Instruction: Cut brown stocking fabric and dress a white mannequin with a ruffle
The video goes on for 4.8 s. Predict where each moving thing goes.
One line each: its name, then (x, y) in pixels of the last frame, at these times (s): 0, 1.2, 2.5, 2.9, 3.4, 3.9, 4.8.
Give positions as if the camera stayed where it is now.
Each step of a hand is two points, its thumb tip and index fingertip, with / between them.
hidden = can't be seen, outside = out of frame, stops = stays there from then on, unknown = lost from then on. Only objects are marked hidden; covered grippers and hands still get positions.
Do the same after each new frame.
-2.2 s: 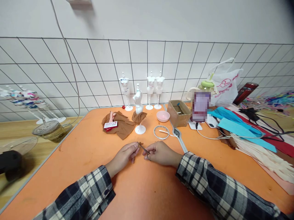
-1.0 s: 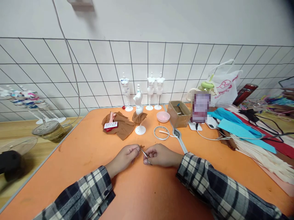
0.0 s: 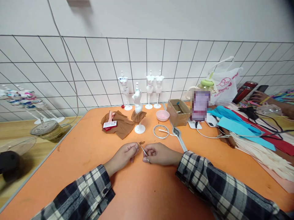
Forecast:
right hand: (142, 162)/(147, 160) (142, 163)/(144, 163) (142, 164)/(144, 164) (143, 163)/(144, 164) (143, 160)/(146, 154) (143, 161)/(147, 160) (141, 164)/(146, 162)

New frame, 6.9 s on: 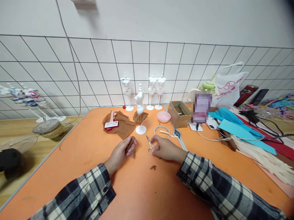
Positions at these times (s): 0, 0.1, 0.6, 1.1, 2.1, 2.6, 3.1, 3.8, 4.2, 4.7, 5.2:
small silver scissors: (151, 145) (151, 145) (150, 138) stops
small brown stocking fabric piece: (130, 144) (132, 140) (136, 141) (135, 143) (138, 147) (141, 147) (143, 155) (147, 158) (138, 146) (138, 147) (141, 145)
tiny brown fabric scrap: (153, 167) (153, 167) (168, 132) (179, 106) hidden hidden hidden hidden hidden hidden hidden
left hand: (132, 138)/(136, 145) (135, 141)/(138, 142) (141, 146)/(143, 142) (137, 143)/(143, 138) (136, 150)/(136, 148) (140, 152)/(140, 144) (140, 153)/(132, 157) (146, 161)/(149, 157) (136, 149)/(142, 146) (136, 150)/(138, 141) (140, 154)/(143, 142)
right hand: (152, 153)/(151, 144) (153, 159)/(150, 152) (162, 125)/(159, 127) (181, 108)/(180, 107) (143, 155)/(139, 153) (147, 145)/(145, 145) (149, 144)/(147, 144) (147, 146)/(146, 146) (143, 161)/(142, 158) (145, 153)/(144, 154) (145, 155)/(144, 155)

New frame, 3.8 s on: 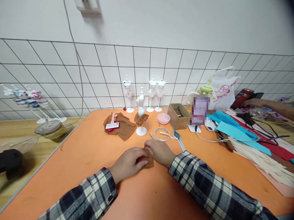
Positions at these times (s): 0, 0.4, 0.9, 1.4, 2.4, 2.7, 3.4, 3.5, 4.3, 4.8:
small brown stocking fabric piece: (147, 158) (139, 147) (138, 148) (141, 146) (142, 151) (141, 148) (141, 145) stops
left hand: (146, 161)/(150, 158) (136, 149)/(142, 147) (136, 151)/(139, 142) (140, 155)/(144, 143) (143, 157)/(141, 141) (139, 150)/(140, 140) (139, 157)/(141, 159) (139, 156)/(140, 159) (138, 156)/(139, 159) (138, 153)/(138, 157)
right hand: (148, 147)/(146, 147) (143, 162)/(142, 158) (146, 154)/(145, 155) (146, 156)/(144, 156) (146, 151)/(144, 143) (145, 158)/(145, 158) (145, 155)/(145, 156) (145, 155)/(145, 157) (147, 153)/(147, 156) (147, 152)/(147, 154)

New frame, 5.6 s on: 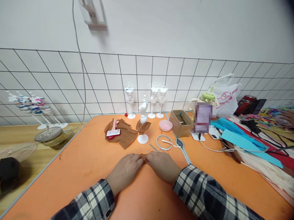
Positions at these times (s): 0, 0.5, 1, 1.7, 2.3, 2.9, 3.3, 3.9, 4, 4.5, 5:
small brown stocking fabric piece: (144, 158) (145, 160) (145, 162) (144, 163) (146, 161) (148, 165) (147, 161) (144, 157) (145, 159) (146, 160) (133, 149)
left hand: (139, 164)/(141, 167) (142, 165)/(141, 168) (141, 164)/(142, 166) (142, 164)/(143, 167) (139, 162)/(141, 165) (140, 165)/(144, 168) (139, 163)/(142, 165) (138, 159)/(140, 161) (138, 160)/(141, 163) (139, 160)/(142, 162) (136, 152)/(137, 154)
right hand: (150, 162)/(150, 163) (149, 161)/(150, 163) (149, 161)/(150, 163) (148, 162)/(150, 164) (172, 148)/(169, 148) (183, 137)/(180, 133) (210, 131)/(208, 128) (184, 143)/(180, 139) (176, 150)/(170, 145) (171, 146)/(169, 148) (166, 145)/(164, 146)

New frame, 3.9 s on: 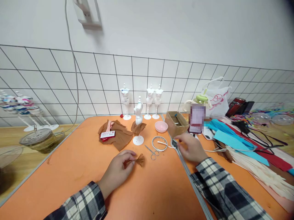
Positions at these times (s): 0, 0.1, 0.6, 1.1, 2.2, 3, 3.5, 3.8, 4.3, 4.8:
small brown stocking fabric piece: (139, 160) (140, 162) (141, 163) (127, 152) (126, 154) (125, 153) (137, 159) (135, 157) (135, 159) (135, 160)
short white tape strip: (161, 142) (161, 142) (161, 142) (160, 145) (142, 161) (139, 162) (144, 169) (145, 167) hidden hidden
left hand: (132, 162)/(135, 164) (132, 163)/(135, 166) (134, 163)/(137, 165) (130, 155)/(131, 157) (140, 160)/(137, 164) (136, 161)/(132, 161) (141, 167)/(139, 158) (142, 165)/(140, 153) (142, 165)/(140, 160) (141, 164)/(135, 168)
right hand: (179, 144)/(175, 140) (171, 152)/(165, 147) (166, 148)/(164, 150) (161, 147)/(159, 148) (151, 160)/(148, 161) (157, 150)/(151, 148) (147, 167)/(159, 139) (147, 167)/(159, 140) (166, 150)/(158, 140) (164, 157)/(162, 136)

